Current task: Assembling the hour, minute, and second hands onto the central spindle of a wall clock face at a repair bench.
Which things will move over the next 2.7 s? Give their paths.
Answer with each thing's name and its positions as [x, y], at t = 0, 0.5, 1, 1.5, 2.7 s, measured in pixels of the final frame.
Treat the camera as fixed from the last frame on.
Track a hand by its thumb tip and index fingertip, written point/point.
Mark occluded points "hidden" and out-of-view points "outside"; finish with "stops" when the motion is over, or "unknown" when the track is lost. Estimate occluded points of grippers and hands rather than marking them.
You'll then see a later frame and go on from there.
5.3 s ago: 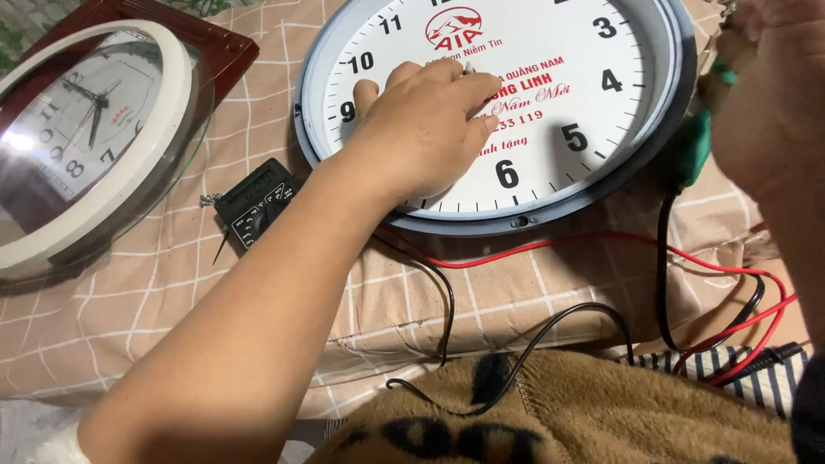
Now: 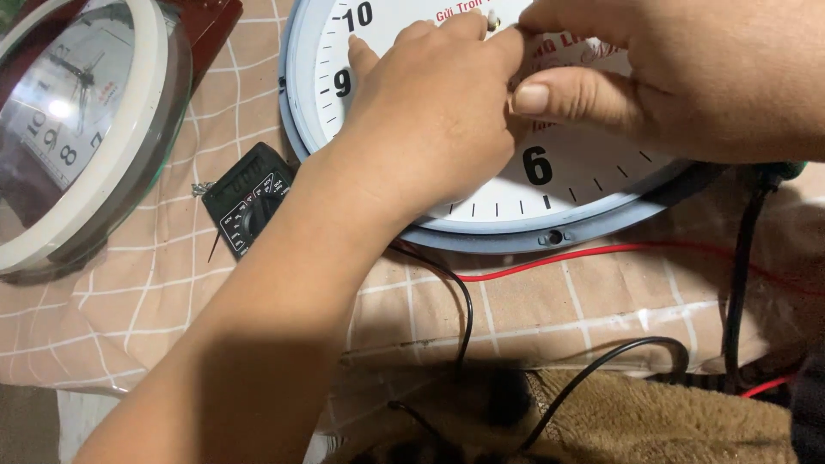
left hand: [500, 97]/[513, 78] [502, 109]/[523, 69] [521, 102]/[529, 49] [521, 93]/[533, 43] [513, 93]/[524, 75]
right hand: [522, 105]/[531, 50] [522, 113]/[558, 58] [521, 115]/[570, 75] [525, 122]/[582, 84] [534, 132]/[607, 115]

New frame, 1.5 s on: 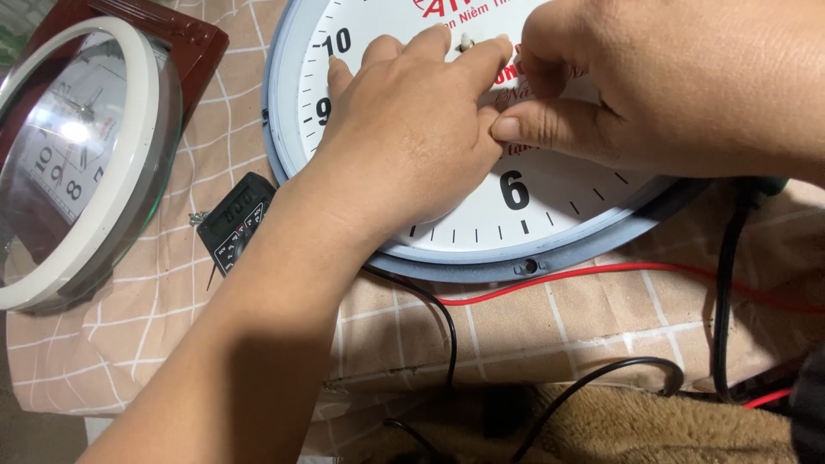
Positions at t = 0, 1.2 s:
left hand: [494, 105]/[507, 52] [487, 105]/[501, 83]
right hand: [504, 131]/[561, 90] [513, 142]/[587, 120]

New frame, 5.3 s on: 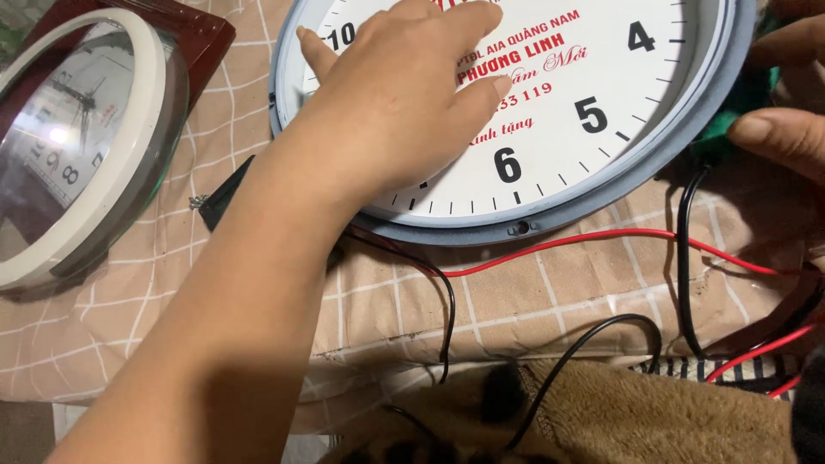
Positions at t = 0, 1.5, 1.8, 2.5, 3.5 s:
black digital multimeter: [229, 200] [253, 245] [263, 277] [285, 269] [296, 267]
left hand: [498, 84]/[479, 75] [336, 262]/[230, 194] [314, 332]/[217, 237] [284, 239]/[264, 284] [271, 236]/[264, 265]

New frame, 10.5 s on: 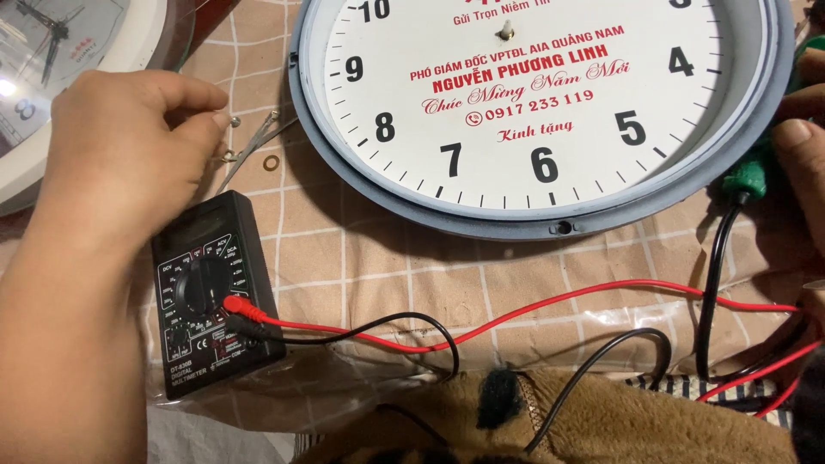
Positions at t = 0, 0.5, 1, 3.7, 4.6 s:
left hand: [219, 118]/[220, 103] [266, 165]/[260, 167] [239, 158]/[247, 166] [476, 2]/[466, 13] [483, 23]/[471, 49]
right hand: [780, 118]/[760, 116] [782, 126]/[765, 104] [782, 126]/[768, 90] [821, 137]/[689, 97] [724, 140]/[672, 108]

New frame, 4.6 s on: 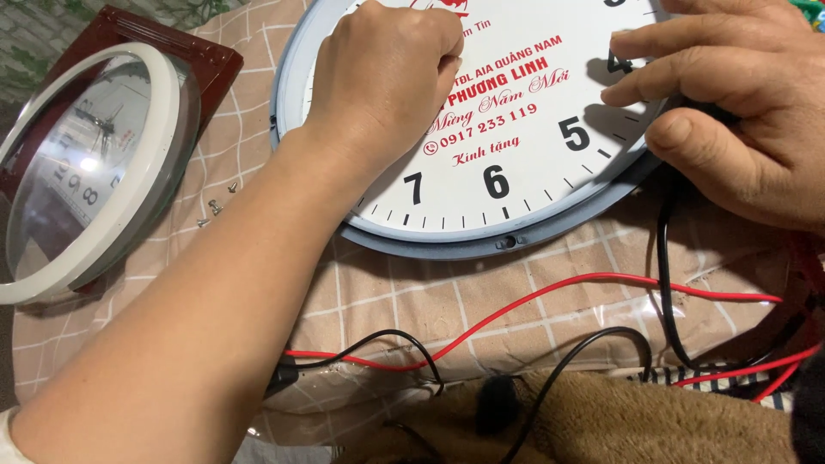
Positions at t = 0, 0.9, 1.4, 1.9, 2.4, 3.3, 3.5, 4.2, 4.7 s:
small brass washer: hidden hidden hidden [459, 46] [456, 50] [456, 52] [456, 46] [463, 29] [463, 29]
left hand: [433, 49]/[426, 75] [428, 94]/[430, 102] [459, 87]/[461, 87] [453, 98]/[465, 59] [449, 108]/[460, 63] [439, 116]/[465, 61] [454, 99]/[468, 59] [214, 116]/[224, 121] [231, 169]/[228, 169]
right hand: [653, 122]/[612, 95] [651, 135]/[621, 93] [646, 140]/[618, 93] [646, 129]/[621, 89] [641, 127]/[619, 93] [644, 115]/[617, 92] [649, 108]/[619, 93] [655, 110]/[630, 85] [656, 111]/[628, 86]

